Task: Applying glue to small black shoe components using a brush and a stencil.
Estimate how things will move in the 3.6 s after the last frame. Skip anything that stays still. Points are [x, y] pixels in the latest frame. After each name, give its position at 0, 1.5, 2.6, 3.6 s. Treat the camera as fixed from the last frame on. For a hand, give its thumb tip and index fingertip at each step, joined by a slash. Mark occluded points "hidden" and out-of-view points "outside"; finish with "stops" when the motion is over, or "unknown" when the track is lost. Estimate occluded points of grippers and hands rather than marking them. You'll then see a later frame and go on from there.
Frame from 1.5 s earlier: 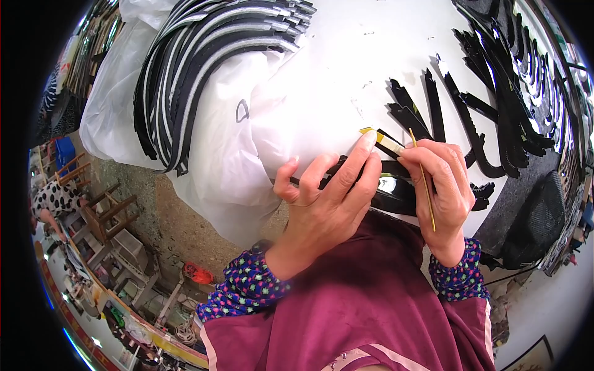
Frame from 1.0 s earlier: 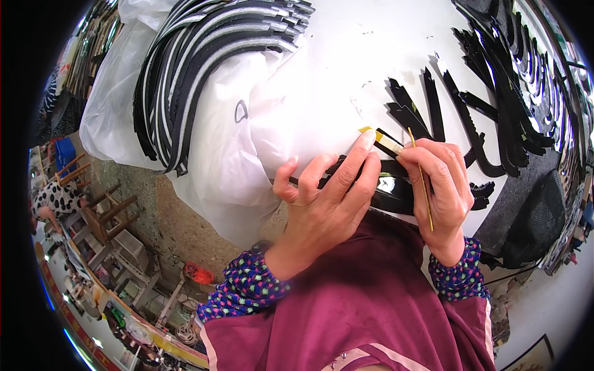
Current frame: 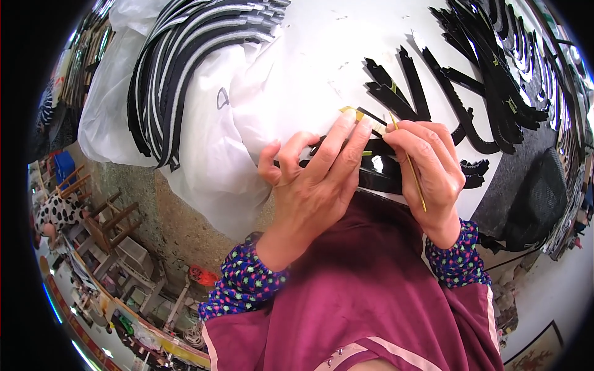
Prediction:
thin yellow brush: [410, 163] [413, 163] [411, 165] [419, 126]
black shoe strip 1: [379, 133] [382, 133] [387, 98] [387, 98]
right hand: [396, 144]/[394, 132] [399, 141]/[398, 133] [398, 148]/[395, 134] [375, 115]/[374, 112]

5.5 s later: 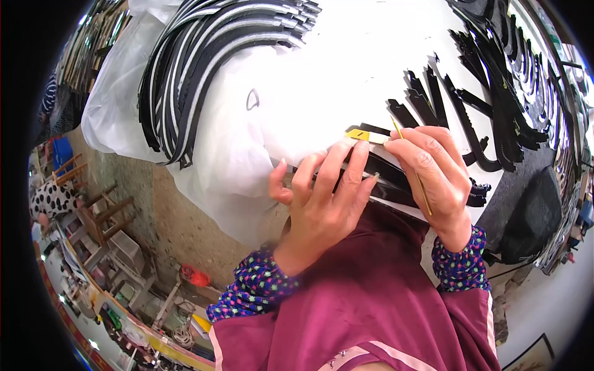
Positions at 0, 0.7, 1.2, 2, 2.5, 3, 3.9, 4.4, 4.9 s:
thin yellow brush: [413, 167] [414, 160] [411, 158] [414, 163] [413, 165] [415, 167] [421, 139] [428, 142] [422, 139]
left hand: [363, 179]/[357, 149] [363, 180]/[362, 156] [364, 180]/[363, 155] [365, 178]/[363, 155] [363, 175]/[362, 143] [362, 173]/[369, 141] stops
right hand: [399, 157]/[395, 137] [399, 148]/[396, 135] [399, 155]/[392, 134] [401, 158]/[396, 136] [403, 152]/[396, 139] [404, 152]/[399, 140] [382, 129]/[375, 128] stops

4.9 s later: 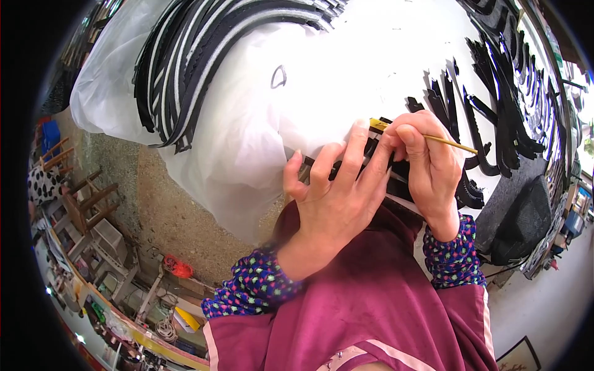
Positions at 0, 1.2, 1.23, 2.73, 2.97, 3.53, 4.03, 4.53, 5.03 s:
thin yellow brush: [436, 139] [443, 147] [443, 148] [413, 186] [409, 187] [408, 187] [407, 186] [406, 186] [409, 191]
yellow and cream stencil strip: [382, 126] [412, 107] [411, 106] [381, 150] [375, 151] stops
black shoe strip 2: [381, 133] [409, 123] [409, 124] [424, 131] stops
left hand: [370, 168]/[381, 139] [353, 156]/[365, 130] [354, 157]/[364, 134] [344, 186]/[363, 158] [345, 186]/[362, 161] stops
right hand: [396, 129]/[391, 125] [423, 124]/[433, 115] [423, 124]/[433, 115] [394, 167]/[403, 155] [391, 169]/[398, 157] unknown

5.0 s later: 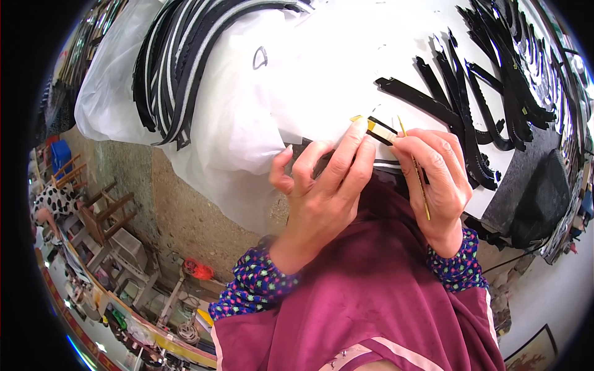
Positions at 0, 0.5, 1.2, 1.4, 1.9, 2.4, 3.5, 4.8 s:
thin yellow brush: [417, 168] [418, 167] [430, 141] [429, 136] [440, 134] [436, 128] [414, 149] [453, 113]
yellow and cream stencil strip: [377, 128] [378, 128] [377, 128] [378, 125] [392, 126] [392, 121] [376, 130] [433, 65]
black shoe strip 3: [383, 139] [380, 138] [380, 138] [380, 138] [380, 138] [380, 138] [398, 138] [418, 93]
left hand: [349, 165]/[366, 146] [350, 169]/[376, 142] [344, 167]/[377, 145] [345, 163]/[377, 142] [373, 164]/[387, 137] [373, 159]/[386, 135] [348, 159]/[367, 135] [377, 112]/[370, 97]
right hand: [400, 151]/[402, 136] [402, 150]/[405, 136] [385, 129]/[385, 124] [386, 126]/[384, 119] [411, 122]/[405, 124] [403, 117]/[399, 121] [395, 138]/[398, 122] [441, 81]/[448, 77]

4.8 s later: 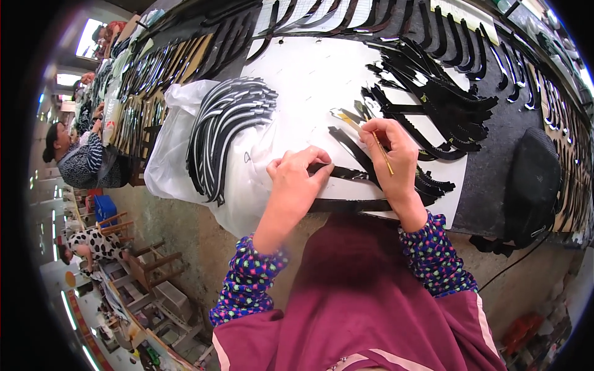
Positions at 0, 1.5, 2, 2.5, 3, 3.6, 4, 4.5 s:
thin yellow brush: [381, 150] [356, 179] [359, 183] [359, 184] [359, 184] [371, 190] [372, 190] [353, 150]
yellow and cream stencil strip: [354, 123] [331, 164] [337, 167] [336, 168] [336, 167] [340, 170] [340, 169] [338, 164]
black shoe strip 4: [345, 173] [336, 171] [339, 171] [337, 171] [337, 171] [345, 175] [347, 146] [347, 146]
left hand: [331, 169]/[325, 160] [333, 197]/[325, 172] [335, 198]/[325, 169] [335, 198]/[324, 169] [336, 198]/[325, 169] [331, 196]/[328, 171] [330, 196]/[336, 176] [334, 198]/[337, 173]
right hand: [364, 131]/[367, 127] [346, 172]/[339, 161] [352, 178]/[342, 166] [352, 180]/[341, 167] [352, 179]/[341, 166] [366, 186]/[355, 171] [368, 185]/[356, 171] [332, 153]/[330, 156]

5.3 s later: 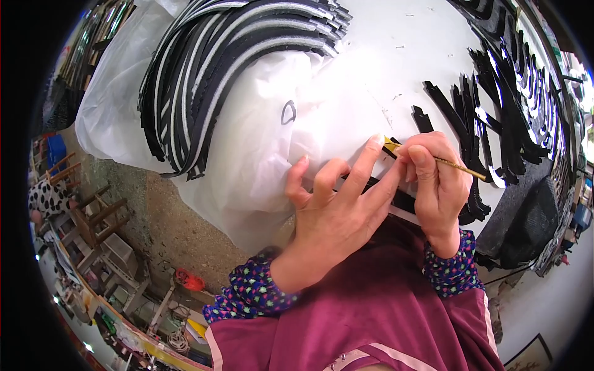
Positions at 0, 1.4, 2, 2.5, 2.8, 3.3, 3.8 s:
thin yellow brush: [444, 161] [451, 188] [462, 181] [436, 174] [427, 190] [420, 193] [419, 194]
yellow and cream stencil strip: [394, 148] [421, 134] [445, 158] [391, 135] [386, 145] [385, 149] [385, 150]
black shoe strip 5: hidden [411, 198] [421, 187] [398, 158] [394, 161] stops
left hand: [373, 186]/[389, 170] [367, 177]/[372, 166] [394, 159]/[407, 147] [368, 181]/[387, 171] [357, 182]/[373, 158] [358, 181]/[369, 154] [359, 181]/[369, 152]
right hand: [408, 147]/[403, 145] [429, 166]/[439, 159] [439, 162]/[448, 152] [420, 156]/[423, 145] [411, 178]/[411, 165] [409, 184]/[406, 169] [407, 188]/[405, 172]

